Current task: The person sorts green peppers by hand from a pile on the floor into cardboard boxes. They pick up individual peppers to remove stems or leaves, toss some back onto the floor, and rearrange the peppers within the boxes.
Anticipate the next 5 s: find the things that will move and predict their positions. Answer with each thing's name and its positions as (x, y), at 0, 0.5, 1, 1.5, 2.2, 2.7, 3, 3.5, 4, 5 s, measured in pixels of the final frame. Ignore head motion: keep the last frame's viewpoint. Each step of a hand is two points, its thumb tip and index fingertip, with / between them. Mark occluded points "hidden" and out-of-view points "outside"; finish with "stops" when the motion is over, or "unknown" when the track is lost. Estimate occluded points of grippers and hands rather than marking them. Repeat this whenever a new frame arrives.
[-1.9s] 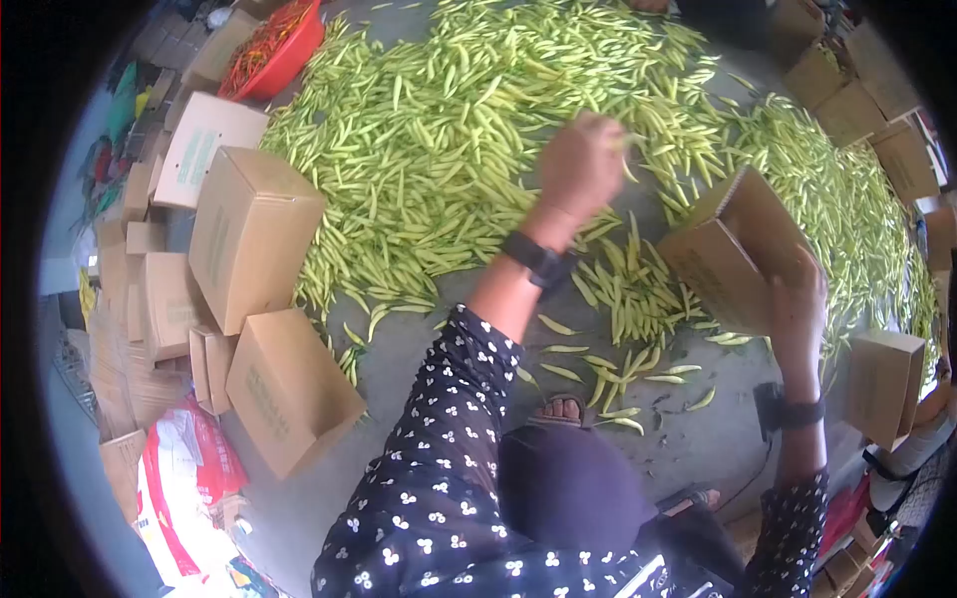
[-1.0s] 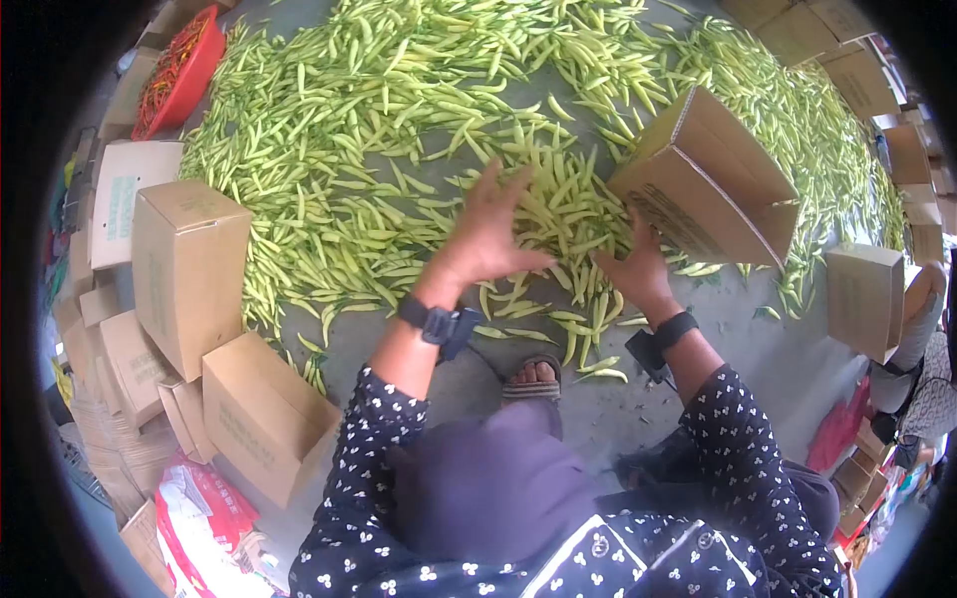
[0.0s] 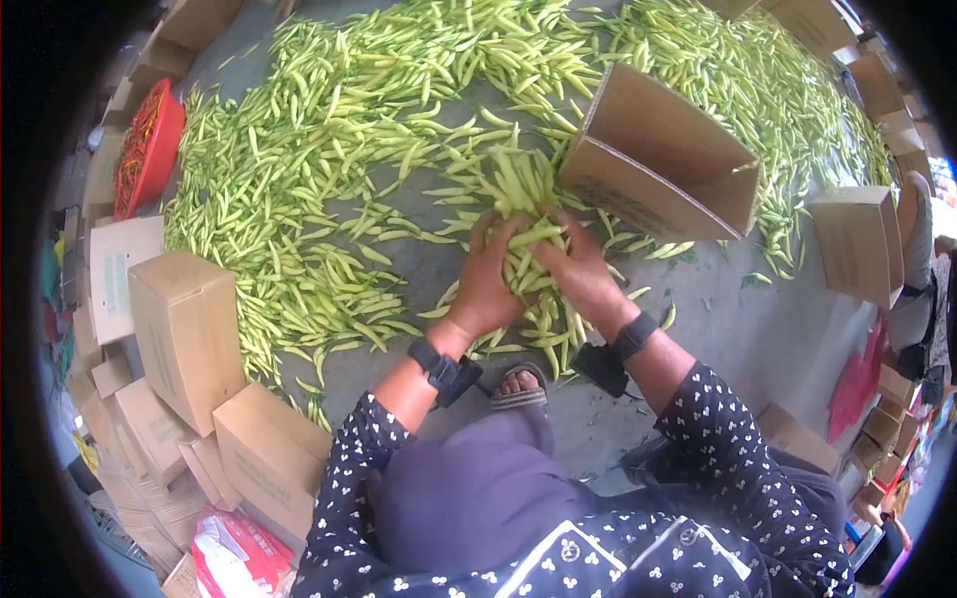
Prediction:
bunch of green peppers: (526, 217) (755, 130) (649, 172) (649, 172) (649, 172) (649, 172) (649, 172) (649, 172) hidden hidden
bunch of green peppers: hidden hidden hidden hidden (543, 297) (561, 281) (570, 290) (576, 274) (742, 145) (658, 169)
left hand: (535, 291)/(519, 215) (739, 153)/(792, 97) (661, 142)/(687, 98) (540, 173)/(541, 125) (486, 339)/(482, 264) (541, 314)/(549, 242) (551, 317)/(561, 247) (578, 327)/(576, 262) (728, 223)/(793, 185) (562, 381)/(610, 347)
right hand: (530, 246)/(542, 211) (769, 155)/(794, 94) (734, 190)/(739, 157) (687, 251)/(708, 240) (620, 298)/(650, 272) (569, 284)/(604, 240) (579, 299)/(613, 266) (585, 277)/(598, 256) (775, 200)/(828, 179) (651, 362)/(656, 342)

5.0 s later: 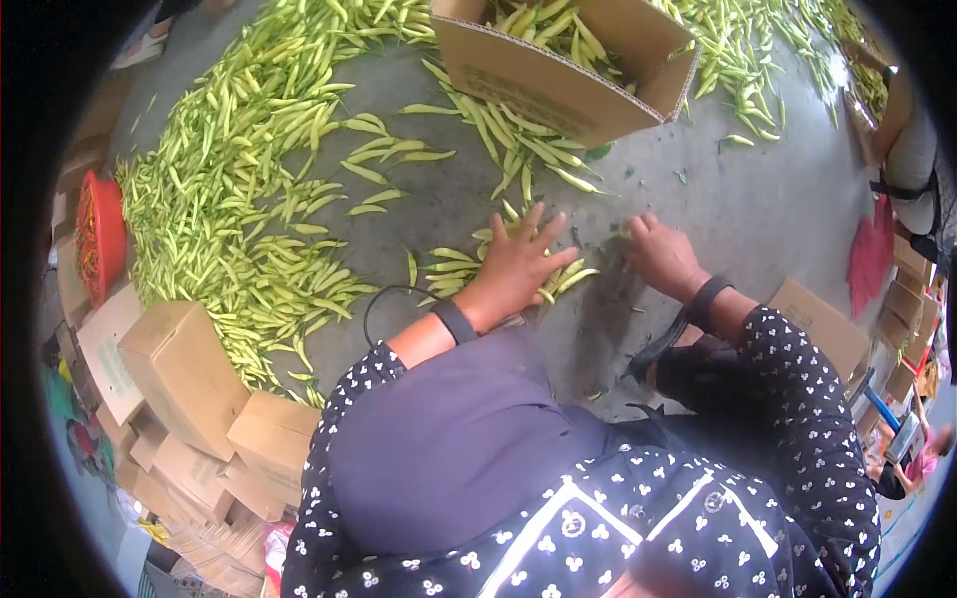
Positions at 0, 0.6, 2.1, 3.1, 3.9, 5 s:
brown cardboard box with green print: (274, 446) (274, 446) (215, 233) (189, 22) stops
left hand: (534, 297)/(576, 247) (419, 107)/(386, 64) (185, 433)/(173, 408) (347, 192)/(295, 183) (442, 184)/(377, 132) (385, 151)/(382, 138)
right hand: (632, 255)/(632, 231) (551, 178)/(549, 162) (502, 215)/(492, 202) (509, 158)/(505, 138) (416, 130)/(439, 95) (503, 202)/(500, 185)

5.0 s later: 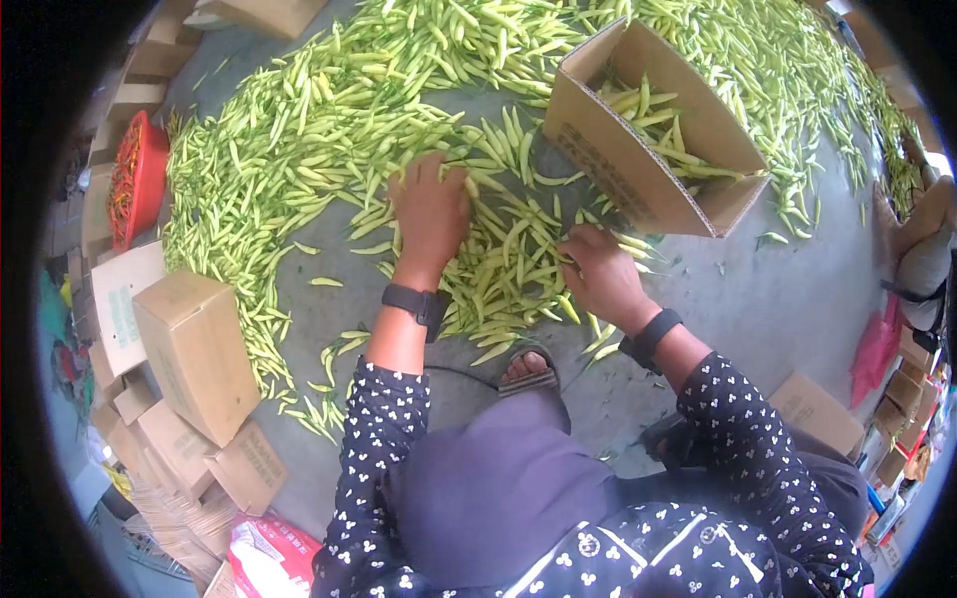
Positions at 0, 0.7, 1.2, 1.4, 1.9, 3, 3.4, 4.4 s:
bunch of green peppers: hidden hidden hidden hidden hidden (515, 263) (517, 239) (526, 199)
left hand: (464, 194)/(463, 181) (516, 180)/(516, 162) (615, 278)/(619, 254) (606, 288)/(609, 273) (569, 252)/(572, 247) (474, 319)/(437, 245) (477, 252)/(463, 178) (562, 265)/(543, 183)
right hand: (565, 270)/(565, 253) (604, 260)/(599, 239) (721, 273)/(724, 271) (929, 361)/(923, 358) outside (621, 335)/(607, 253) (569, 310)/(570, 234) (571, 206)/(581, 149)

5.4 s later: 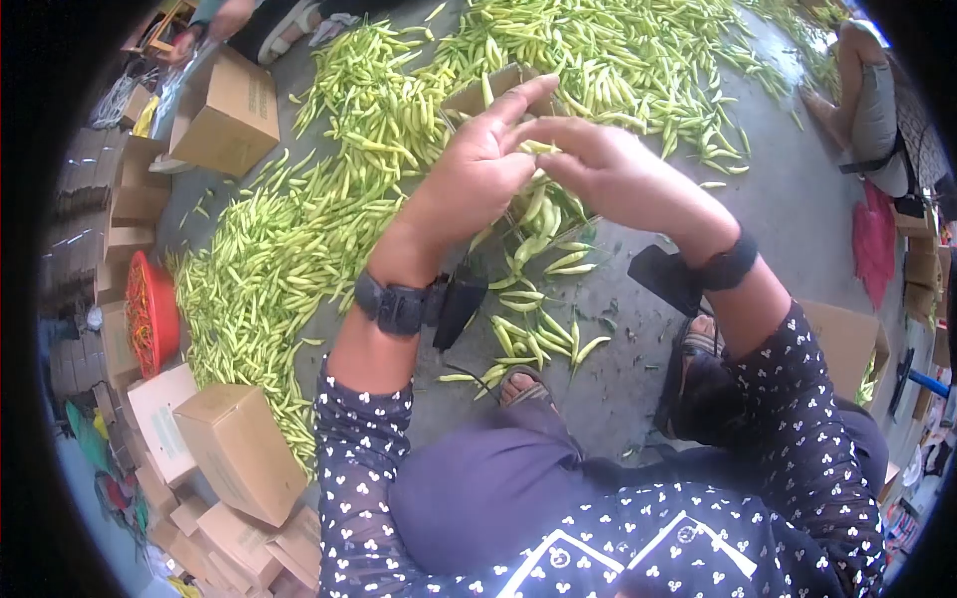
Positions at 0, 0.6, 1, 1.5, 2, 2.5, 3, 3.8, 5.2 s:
open brown cardboard box: (508, 149) (548, 163) (562, 167) stops
bunch of green peppers: (535, 194) (522, 163) (522, 163) (522, 163) (522, 163) (522, 163) (522, 163) (522, 163) hidden
bunch of green peppers: hidden hidden hidden hidden (419, 298) (421, 290) (420, 289) (414, 275) (530, 144)
left hand: (536, 162)/(553, 86) (461, 226)/(447, 183) (406, 223)/(378, 196) (371, 201)/(339, 188) (396, 344)/(328, 314) (425, 337)/(364, 295) (418, 341)/(369, 298) (424, 320)/(366, 281) (531, 148)/(490, 71)
right hand: (544, 173)/(530, 150) (621, 235)/(621, 208) (567, 309)/(561, 278) (533, 305)/(533, 272) (482, 281)/(496, 238) (446, 251)/(448, 221) (451, 238)/(435, 229) (431, 221)/(430, 213) (555, 92)/(550, 97)

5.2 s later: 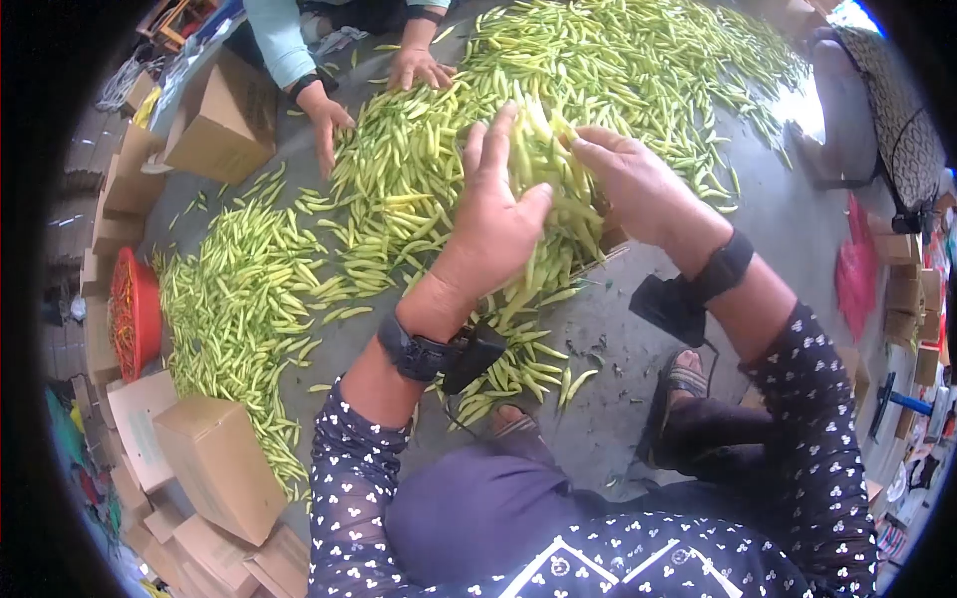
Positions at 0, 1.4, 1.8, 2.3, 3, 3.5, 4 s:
open brown cardboard box: (576, 209) (589, 228) (602, 220) (602, 223) (602, 224) (594, 210) (623, 203)
bunch of green peppers: (541, 187) (636, 197) (659, 190) (643, 211) (639, 216) (625, 195) (625, 195)
single green pepper: (565, 135) (679, 204) (691, 175) (676, 197) (676, 200) (677, 205) (705, 204)
left hand: (543, 191)/(509, 110) (633, 239)/(634, 147) (655, 227)/(643, 169) (659, 227)/(649, 164) (661, 226)/(661, 174) (638, 285)/(646, 260) (659, 231)/(671, 228)
right hand: (572, 138)/(562, 140) (673, 228)/(663, 214) (686, 184)/(673, 158) (673, 212)/(668, 181) (676, 220)/(668, 213) (678, 220)/(673, 225) (698, 219)/(686, 213)

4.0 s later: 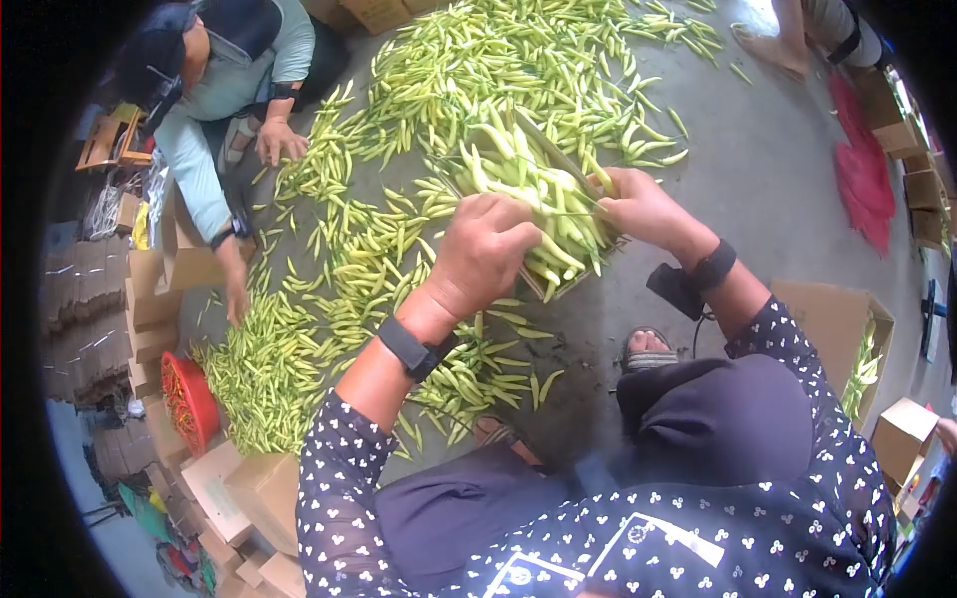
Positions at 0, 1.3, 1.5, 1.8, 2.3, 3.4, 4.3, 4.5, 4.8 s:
open brown cardboard box: (526, 206) (801, 167) (808, 200) stops
small brown cardboard box: (343, 574) (343, 574) (343, 574) (343, 574) (343, 574) (347, 582) (262, 530) (236, 510) (192, 467)
bunch of green peppers: (531, 191) (821, 145) (841, 191) stops
single green pepper: (603, 179) (847, 189) (857, 225) (872, 252) hidden (582, 263) (549, 326) (570, 308) (600, 280)
left hand: (523, 246)/(535, 238) (475, 292)/(479, 281) (475, 296)/(477, 285) (476, 295)/(477, 286) (541, 412)/(563, 398) (366, 533)/(357, 537) (329, 552)/(325, 562) (293, 577)/(288, 589) (219, 523)/(212, 520)
right hand: (594, 202)/(586, 196) (827, 184)/(820, 185) (836, 216)/(830, 218) (855, 233)/(849, 233) (639, 136)/(653, 123) (551, 234)/(551, 236) (549, 332)/(553, 331) (553, 314)/(554, 307) (616, 233)/(591, 240)

